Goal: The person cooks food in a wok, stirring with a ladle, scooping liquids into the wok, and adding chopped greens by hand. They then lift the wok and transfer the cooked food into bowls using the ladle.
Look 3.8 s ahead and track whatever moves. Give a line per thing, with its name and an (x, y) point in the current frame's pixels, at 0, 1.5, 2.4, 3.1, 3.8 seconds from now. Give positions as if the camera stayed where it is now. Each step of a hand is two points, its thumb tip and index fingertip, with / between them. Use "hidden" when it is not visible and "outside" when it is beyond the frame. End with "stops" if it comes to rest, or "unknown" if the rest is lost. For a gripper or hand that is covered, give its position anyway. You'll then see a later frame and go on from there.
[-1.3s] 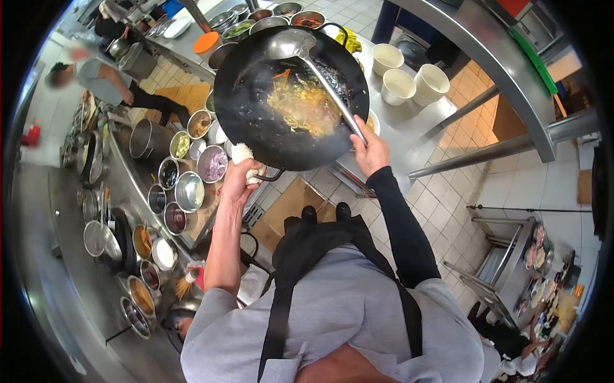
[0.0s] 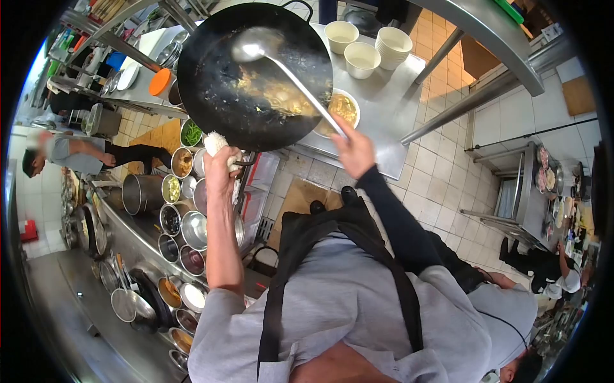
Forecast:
large black wok: (255, 77) (260, 78) (245, 83) (253, 219) (250, 375)
long steel ladle: (293, 79) (341, 127) (365, 130) (298, 187) (252, 341)
left hand: (233, 149)/(233, 145) (227, 151)/(226, 148) (228, 157)/(224, 155) (278, 280)/(282, 273) (285, 373)/(288, 374)
right hand: (335, 137)/(336, 116) (374, 179)/(376, 162) (408, 179)/(407, 163) (356, 199)/(344, 207) (266, 319)/(262, 317)

